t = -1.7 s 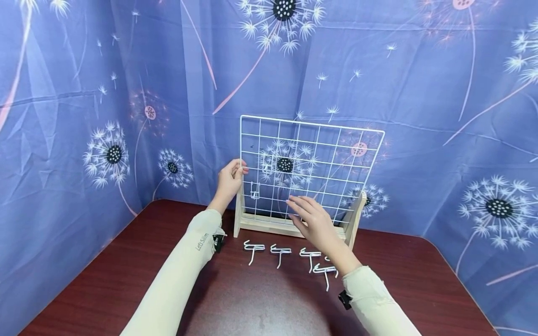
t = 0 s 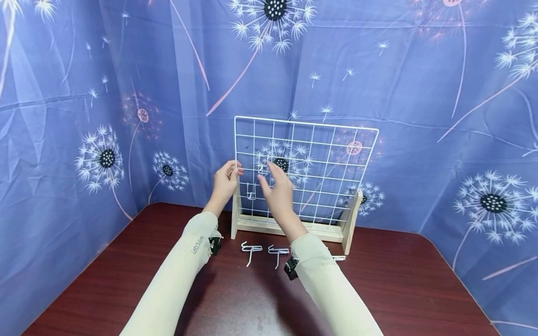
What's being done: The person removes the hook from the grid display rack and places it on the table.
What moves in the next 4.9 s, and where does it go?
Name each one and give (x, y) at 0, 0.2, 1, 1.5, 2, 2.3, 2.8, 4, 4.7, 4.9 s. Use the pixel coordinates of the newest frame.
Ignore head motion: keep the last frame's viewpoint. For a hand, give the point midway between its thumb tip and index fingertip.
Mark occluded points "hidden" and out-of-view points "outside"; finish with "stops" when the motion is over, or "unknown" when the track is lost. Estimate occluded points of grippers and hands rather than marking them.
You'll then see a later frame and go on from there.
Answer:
white metal hook: (262, 164) (262, 164) (261, 165) (261, 163) (262, 160) (267, 158) (285, 166) (302, 193) (303, 206) (303, 210)
right hand: (265, 169) (262, 168) (260, 168) (262, 165) (262, 164) (268, 165) (288, 171) (306, 202) (308, 216) (309, 221)

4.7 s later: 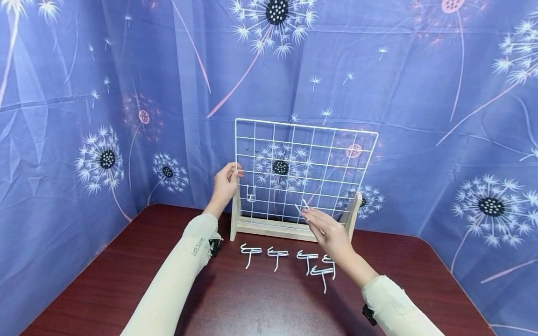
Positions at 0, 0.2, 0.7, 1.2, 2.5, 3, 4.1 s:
white metal hook: (303, 208) (303, 212) (304, 222) (302, 232) (293, 260) (290, 263) (287, 265)
right hand: (308, 219) (309, 223) (311, 234) (309, 243) (300, 271) (296, 274) (293, 276)

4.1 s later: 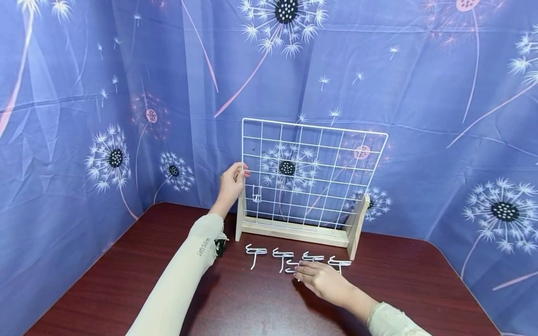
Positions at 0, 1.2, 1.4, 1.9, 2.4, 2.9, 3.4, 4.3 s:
right hand: (299, 278) (298, 287) (298, 288) (298, 289) (295, 280) (287, 265) (278, 248) (270, 223)

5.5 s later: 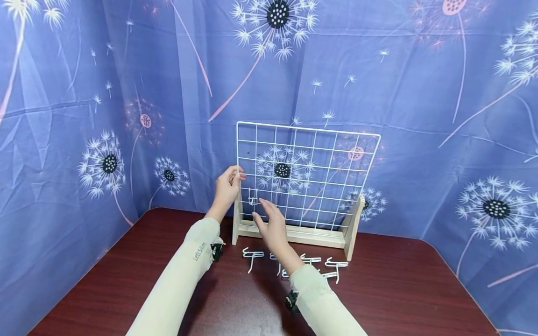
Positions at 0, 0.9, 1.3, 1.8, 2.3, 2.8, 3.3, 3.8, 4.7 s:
white metal hook: (253, 198) (253, 198) (254, 197) (253, 197) (255, 194) (257, 194) (262, 196) (268, 199) (272, 208)
right hand: (259, 206) (256, 200) (256, 199) (256, 196) (258, 194) (260, 194) (265, 196) (270, 199) (277, 211)

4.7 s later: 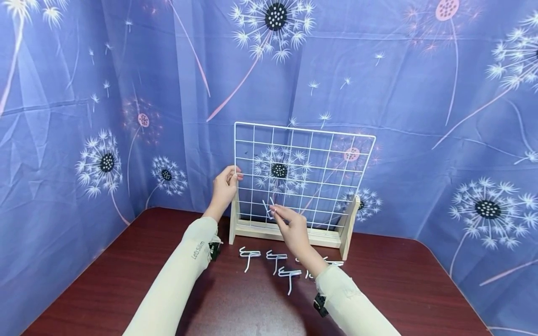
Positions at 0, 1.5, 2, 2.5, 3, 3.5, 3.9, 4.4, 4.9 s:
white metal hook: (269, 208) (260, 231) (258, 243) (257, 251) (256, 261) (255, 264) stops
right hand: (274, 210) (267, 237) (264, 249) (262, 259) (261, 270) (260, 271) (260, 272) stops

